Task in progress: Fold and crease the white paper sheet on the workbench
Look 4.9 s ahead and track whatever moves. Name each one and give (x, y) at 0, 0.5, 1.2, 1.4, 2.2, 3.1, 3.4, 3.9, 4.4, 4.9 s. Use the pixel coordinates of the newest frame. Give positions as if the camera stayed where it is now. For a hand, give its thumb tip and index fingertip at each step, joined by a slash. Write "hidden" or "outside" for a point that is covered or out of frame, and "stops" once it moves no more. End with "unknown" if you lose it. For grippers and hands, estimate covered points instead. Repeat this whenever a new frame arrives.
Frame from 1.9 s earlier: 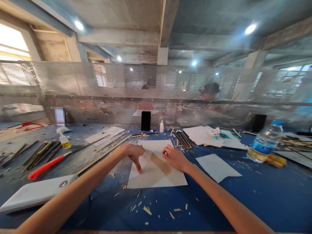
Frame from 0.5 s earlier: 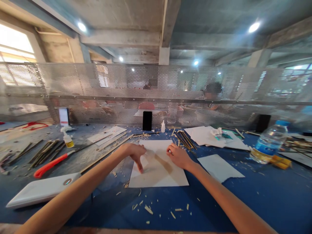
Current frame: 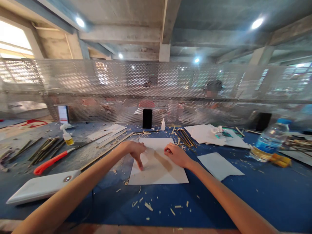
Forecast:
small bamboo piece: (166, 151) (168, 148) (169, 149) (168, 148) (168, 150) (161, 154) (175, 147) (174, 147) (175, 147) (168, 150)
right hand: (167, 151)/(166, 153) (168, 149)/(167, 150) (168, 150)/(168, 151) (168, 149)/(168, 150) (168, 149)/(168, 151) (162, 154)/(162, 155) (173, 147)/(173, 149) (173, 147)/(172, 149) (174, 147)/(174, 148) (168, 151)/(167, 152)

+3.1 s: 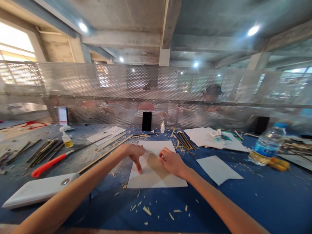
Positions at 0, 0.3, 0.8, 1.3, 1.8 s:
small bamboo piece: (160, 157) (174, 150) (174, 150) (174, 150) (168, 153)
right hand: (161, 157)/(161, 158) (172, 150)/(172, 151) (172, 150)/(171, 152) (173, 150)/(173, 151) (167, 154)/(166, 155)

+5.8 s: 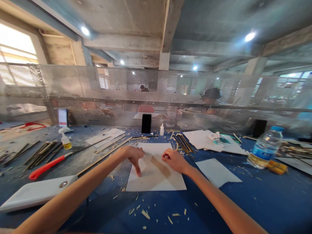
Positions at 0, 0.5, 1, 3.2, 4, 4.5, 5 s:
small bamboo piece: (165, 157) (172, 153) (164, 156) (169, 154) (172, 153) (170, 154) (173, 153)
right hand: (164, 158)/(164, 160) (170, 153)/(170, 155) (163, 158)/(163, 160) (169, 155)/(169, 156) (171, 154)/(171, 156) stops

